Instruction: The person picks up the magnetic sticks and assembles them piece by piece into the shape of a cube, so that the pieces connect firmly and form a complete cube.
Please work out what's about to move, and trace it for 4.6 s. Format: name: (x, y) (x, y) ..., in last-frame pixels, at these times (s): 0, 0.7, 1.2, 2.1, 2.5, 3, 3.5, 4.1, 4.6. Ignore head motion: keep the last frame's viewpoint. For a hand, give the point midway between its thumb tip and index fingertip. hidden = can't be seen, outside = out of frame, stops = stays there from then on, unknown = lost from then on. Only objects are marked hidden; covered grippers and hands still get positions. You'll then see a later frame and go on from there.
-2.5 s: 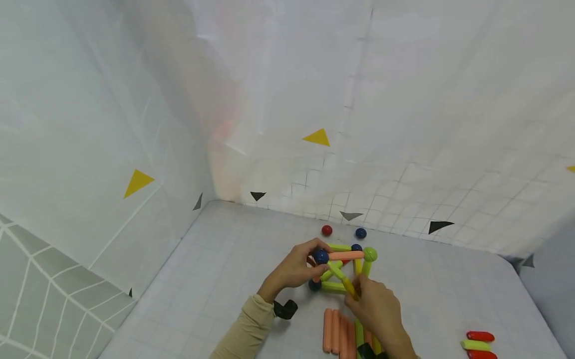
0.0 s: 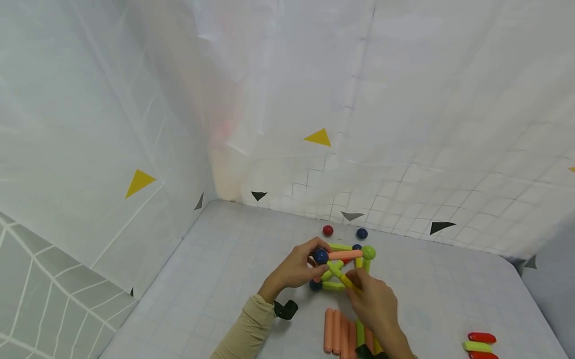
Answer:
long yellow magnetic stick: (350, 285) (348, 284) (350, 286) (351, 282) (351, 283) (351, 283) (350, 283) (330, 273) (319, 267)
left hand: (336, 261) (336, 261) (337, 262) (336, 263) (337, 264) (328, 268) (319, 279) (325, 264) (319, 257)
right hand: (352, 284) (353, 283) (363, 278) (360, 287) (360, 288) (361, 291) (361, 294) (341, 290) (325, 288)

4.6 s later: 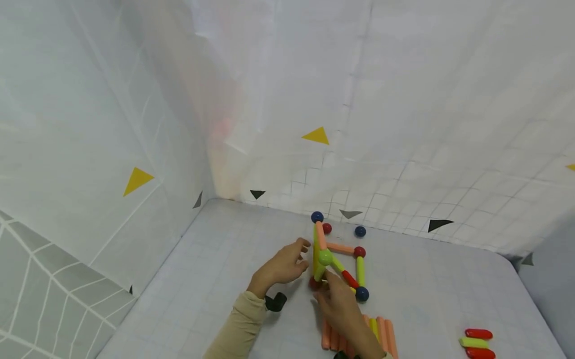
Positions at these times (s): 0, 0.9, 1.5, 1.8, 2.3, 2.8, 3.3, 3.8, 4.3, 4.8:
long pink magnetic stick: (325, 332) (325, 332) (325, 332) (325, 332) (324, 328) (324, 328) (360, 271) (347, 261) stops
left hand: (317, 255) (331, 246) (333, 248) (333, 249) (335, 251) (335, 253) (335, 254) (335, 255) (339, 259) (339, 260)
right hand: (323, 286) (320, 286) (326, 292) (329, 311) (326, 319) (330, 318) (367, 269) (359, 259) stops

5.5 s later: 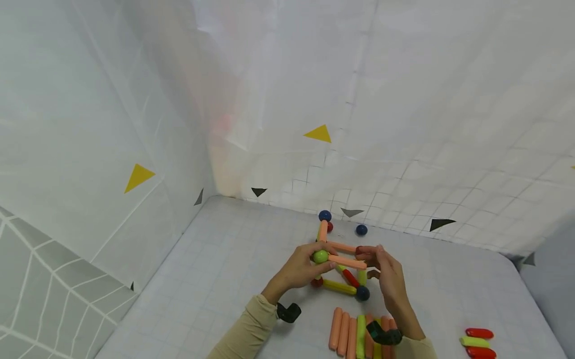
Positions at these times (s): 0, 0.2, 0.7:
right hand: (372, 247) (363, 237) (333, 230)

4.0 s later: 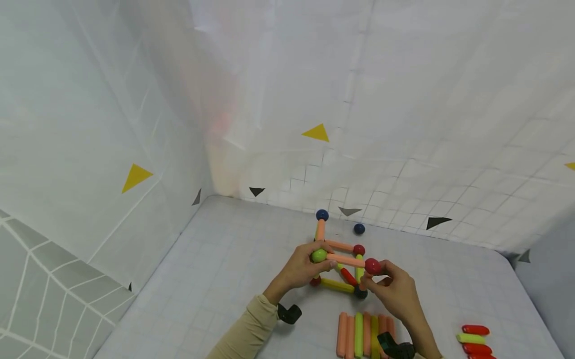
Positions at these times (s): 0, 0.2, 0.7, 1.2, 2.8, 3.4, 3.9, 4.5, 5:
short red magnetic stick: (475, 329) (475, 329) (475, 329) (475, 329) (463, 322) (366, 294) (332, 269) stops
left hand: (341, 260) (341, 260) (338, 257) (334, 258) (335, 260) (335, 253) (335, 252) (329, 251) (330, 251)
right hand: (371, 274) (371, 274) (366, 282) (371, 289) (469, 322) (374, 295) (341, 266) stops

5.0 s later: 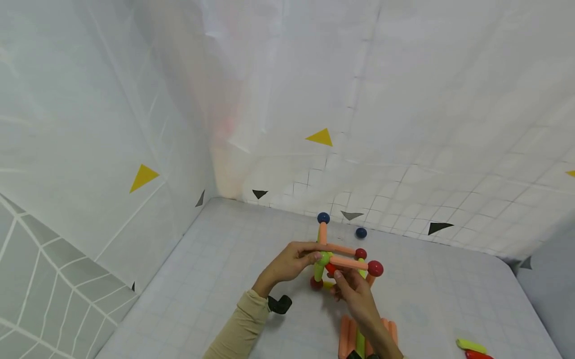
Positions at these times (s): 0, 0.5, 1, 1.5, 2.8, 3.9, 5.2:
magnetic stick-and-ball cube frame: (343, 262) (342, 263) (342, 265) (342, 264) (342, 264) (342, 264) (334, 252)
long pink magnetic stick: (349, 263) (349, 263) (348, 263) (349, 262) (348, 262) (349, 262) (327, 244)
red magnetic ball: (376, 268) (375, 269) (375, 268) (375, 269) (375, 268) (375, 268) (342, 263)
long pink magnetic stick: (370, 280) (370, 279) (368, 283) (368, 284) (369, 280) (368, 283) (334, 278)
short red magnetic stick: (332, 269) (333, 271) (333, 271) (333, 270) (334, 271) (334, 270) (317, 241)
long pink magnetic stick: (352, 340) (352, 340) (351, 341) (343, 331) (344, 284) (350, 284) (323, 265)
left hand: (332, 253) (330, 254) (335, 258) (336, 263) (336, 261) (334, 255) (313, 250)
right hand: (340, 268) (347, 283) (355, 334) (343, 337) (346, 283) (375, 298) (337, 291)

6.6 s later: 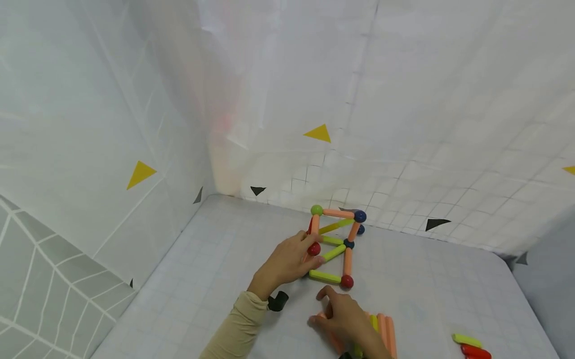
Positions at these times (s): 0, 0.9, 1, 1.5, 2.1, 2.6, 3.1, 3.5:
long pink magnetic stick: (331, 333) (353, 262) (350, 260) (341, 250) (332, 249) stops
right hand: (321, 310) (374, 258) (370, 256) (361, 248) (355, 249) (353, 249) (371, 241) (377, 229)

